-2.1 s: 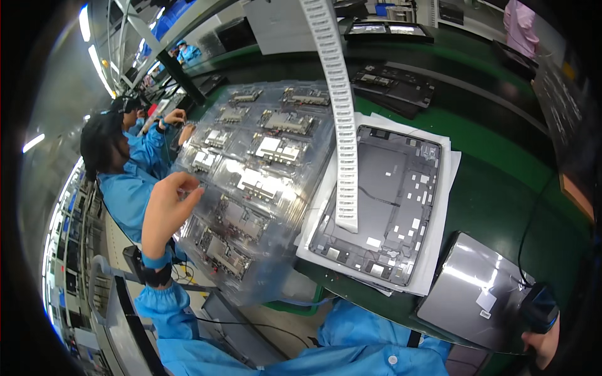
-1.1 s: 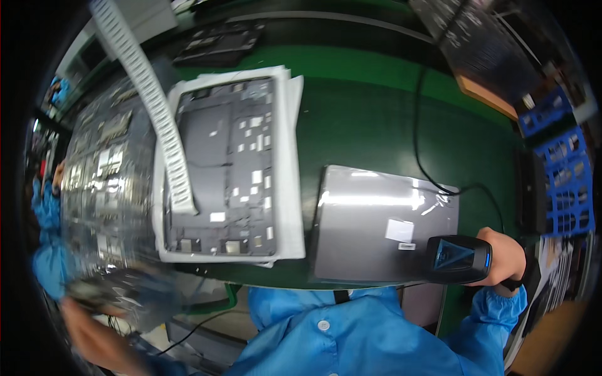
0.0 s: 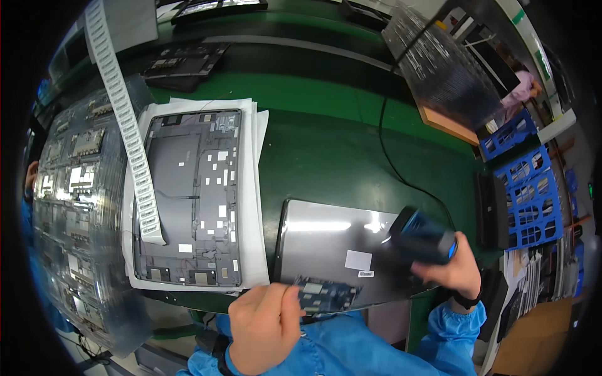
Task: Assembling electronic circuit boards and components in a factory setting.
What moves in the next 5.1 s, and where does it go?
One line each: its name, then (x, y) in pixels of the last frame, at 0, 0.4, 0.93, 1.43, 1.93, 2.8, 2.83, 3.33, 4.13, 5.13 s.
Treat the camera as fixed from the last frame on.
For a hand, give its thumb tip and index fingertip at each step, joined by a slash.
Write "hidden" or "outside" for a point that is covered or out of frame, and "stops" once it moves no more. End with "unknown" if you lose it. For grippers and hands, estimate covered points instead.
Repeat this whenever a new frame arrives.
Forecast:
black and blue barcode scanner: (423, 237) (451, 212) stops
gray tablet back shell: (343, 254) (343, 254) (358, 250) (412, 254) (363, 256) stops
circuit board with metal shields: (326, 296) (312, 327) (306, 366) (316, 348) (287, 357) (298, 362) (300, 362) (326, 342) outside (323, 324)
left hand: (284, 290)/(287, 300) (281, 317)/(279, 315) (290, 347)/(299, 353) (277, 323)/(274, 335) (235, 324)/(251, 336) (250, 327)/(253, 349) (251, 327)/(255, 349) (315, 350)/(313, 326) outside/(358, 367) (307, 329)/(322, 305)
right hand: (416, 266)/(419, 255) (445, 233)/(467, 219) (367, 299)/(392, 254) (437, 284)/(440, 264) (427, 304)/(421, 317) (324, 312)/(343, 302) (320, 313)/(339, 301) (329, 299)/(331, 293) (354, 320)/(353, 311) (353, 315)/(352, 314)

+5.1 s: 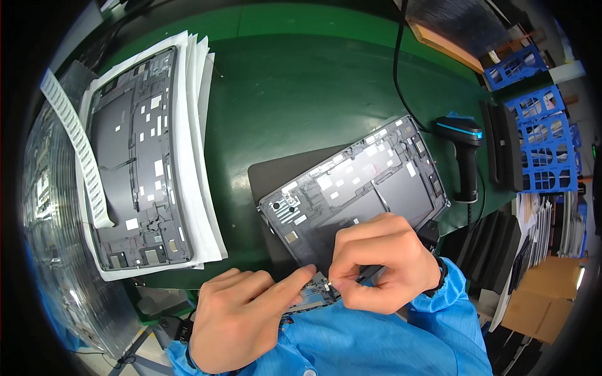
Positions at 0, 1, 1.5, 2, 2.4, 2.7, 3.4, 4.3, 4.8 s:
gray tablet back shell: (356, 197) (356, 197) (356, 197) (354, 203) (352, 207) (298, 176) (263, 3) outside outside
circuit board with metal shields: (310, 293) (303, 295) (315, 297) (335, 251) (335, 264) (259, 275) outside outside outside
black foam pad: (284, 180) (284, 180) (284, 180) (284, 180) (284, 163) (177, 101) (250, 23) (209, 2) (209, 2)
left hand: (291, 300)/(306, 268) (282, 302)/(298, 275) (295, 298)/(312, 271) (313, 275)/(307, 240) (325, 300)/(283, 247) (296, 315)/(167, 221) (104, 260)/(87, 248) (101, 216)/(95, 199) (99, 229)/(77, 208)
right hand: (347, 280)/(345, 280) (338, 282)/(342, 279) (345, 284)/(341, 282) (440, 202)/(447, 189) (436, 200)/(437, 174) (441, 161)/(430, 105) (304, 2)/outside (102, 215)/(98, 197) (80, 200)/(76, 190)

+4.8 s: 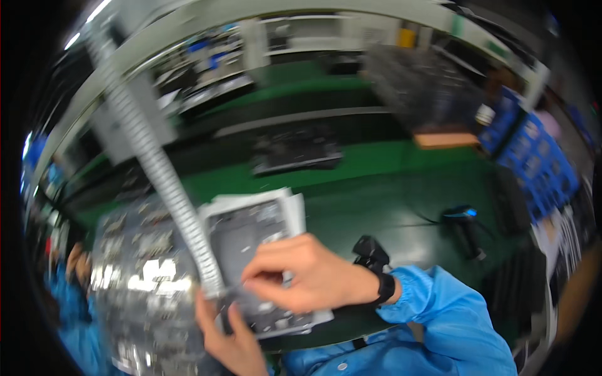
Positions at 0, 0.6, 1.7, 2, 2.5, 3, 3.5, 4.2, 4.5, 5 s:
black and blue barcode scanner: (462, 222) (462, 222) (462, 222) (462, 222) (462, 222) (462, 222) (462, 222) (462, 222) (470, 204) (478, 225)
gray tablet back shell: (249, 249) (249, 249) (338, 265) (383, 273) (379, 278) stops
black foam pad: (511, 200) (505, 185) (406, 292) (411, 293) (418, 295) stops
white protective sheet: (293, 216) (293, 216) (293, 216) (293, 216) (293, 216) (271, 267) (299, 365) hidden hidden hidden
long white barcode label strip: (158, 164) (194, 219) stops
small barcode sticker: hidden hidden hidden (513, 211) (478, 244) (421, 281) (401, 280) stops
left hand: (232, 305)/(213, 290) (277, 329)/(277, 328) (268, 330)/(284, 330) (342, 295)/(338, 277) (348, 329)/(323, 296) (262, 329)/(256, 311) outside/(265, 370) (261, 367)/(255, 359) (270, 364)/(264, 361) outside
right hand: (262, 283)/(259, 278) (500, 203)/(519, 176) (416, 311)/(394, 267) (500, 268)/(511, 214) (547, 273)/(482, 241) (439, 279)/(428, 279) (406, 277)/(411, 284) (432, 257)/(447, 252) (474, 209)/(485, 208) (473, 249)/(471, 237)

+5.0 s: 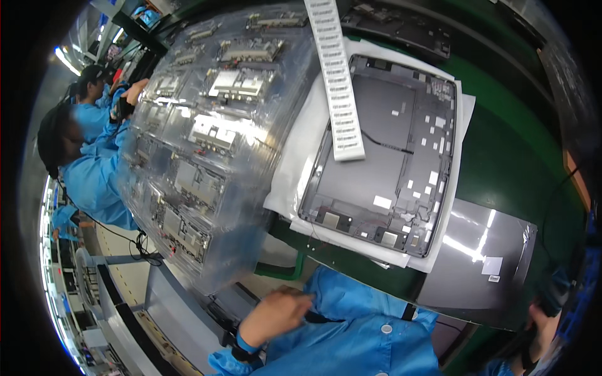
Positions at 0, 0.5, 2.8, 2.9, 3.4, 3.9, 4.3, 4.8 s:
black and blue barcode scanner: (555, 291) (521, 306) (562, 261) stops
gray tablet back shell: (480, 263) (480, 263) (480, 263) (480, 263) (496, 259) (563, 314) (495, 280) (493, 275)
circuit board with metal shields: (185, 235) (185, 235) (409, 318) (411, 314) (447, 330) (428, 317) (393, 324) (398, 339)
small barcode sticker: (494, 278) (494, 278) (494, 278) (494, 278) (510, 277) hidden hidden hidden
left hand: (304, 302)/(302, 291) (161, 232)/(166, 229) (396, 285)/(405, 286) (394, 288)/(406, 281) (443, 303)/(432, 301) (426, 286)/(429, 278) (393, 281)/(402, 299) (416, 307)/(410, 327)
right hand: (534, 307)/(541, 294) (506, 324)/(511, 307) (551, 268)/(549, 273) (554, 281)/(559, 282) (480, 310)/(526, 276) (535, 331)/(548, 321) (478, 320)/(467, 316) (445, 280)/(461, 273)

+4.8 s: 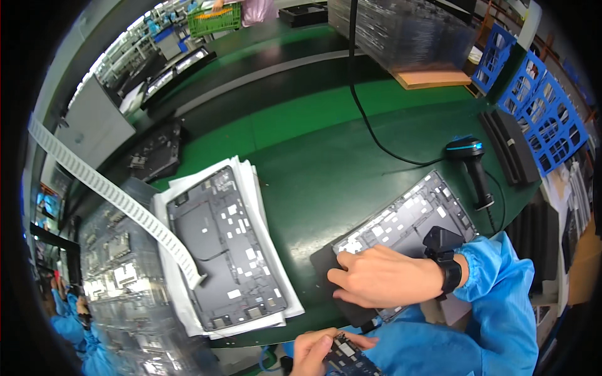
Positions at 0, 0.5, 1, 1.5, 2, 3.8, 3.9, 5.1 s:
circuit board with metal shields: (353, 358) (371, 350) (308, 323) (344, 328) (356, 326) (357, 320) (358, 320) (358, 307)
left hand: (329, 335)/(358, 342) (377, 362)/(364, 338) (313, 316)/(287, 289) (332, 331)/(330, 299) (338, 333)/(346, 302) (333, 324)/(341, 295) (333, 324)/(341, 295) (338, 320)/(336, 283)
right hand: (345, 294)/(355, 278) (348, 282)/(341, 279) (355, 291)/(354, 290) (361, 296)/(364, 292) (373, 300)/(374, 298) (369, 292)/(368, 291) (369, 291)/(368, 291) (360, 268)/(353, 263)

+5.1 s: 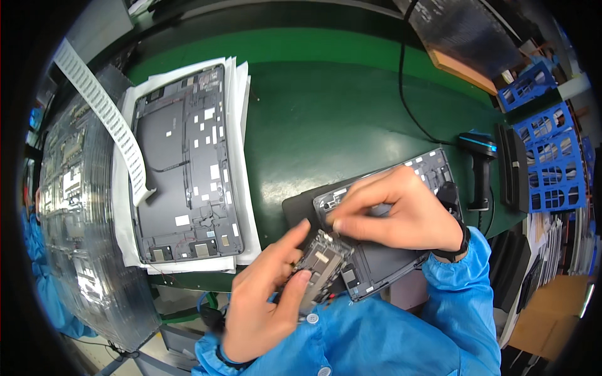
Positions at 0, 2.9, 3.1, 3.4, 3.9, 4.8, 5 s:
circuit board with metal shields: (320, 270) (221, 21) stops
black foam pad: (515, 167) (510, 161) (522, 157) (541, 122) (319, 215) (311, 228) (311, 228)
long white barcode label strip: (111, 118) (111, 118) (111, 118) (111, 118) (111, 118) (83, 78) (86, 49)
right hand: (345, 225)/(338, 218) (509, 171)/(521, 165) (518, 174)/(531, 172) (531, 171)/(564, 133) (363, 270)/(345, 204) (218, 179)/(217, 162) (175, 164)/(177, 152)

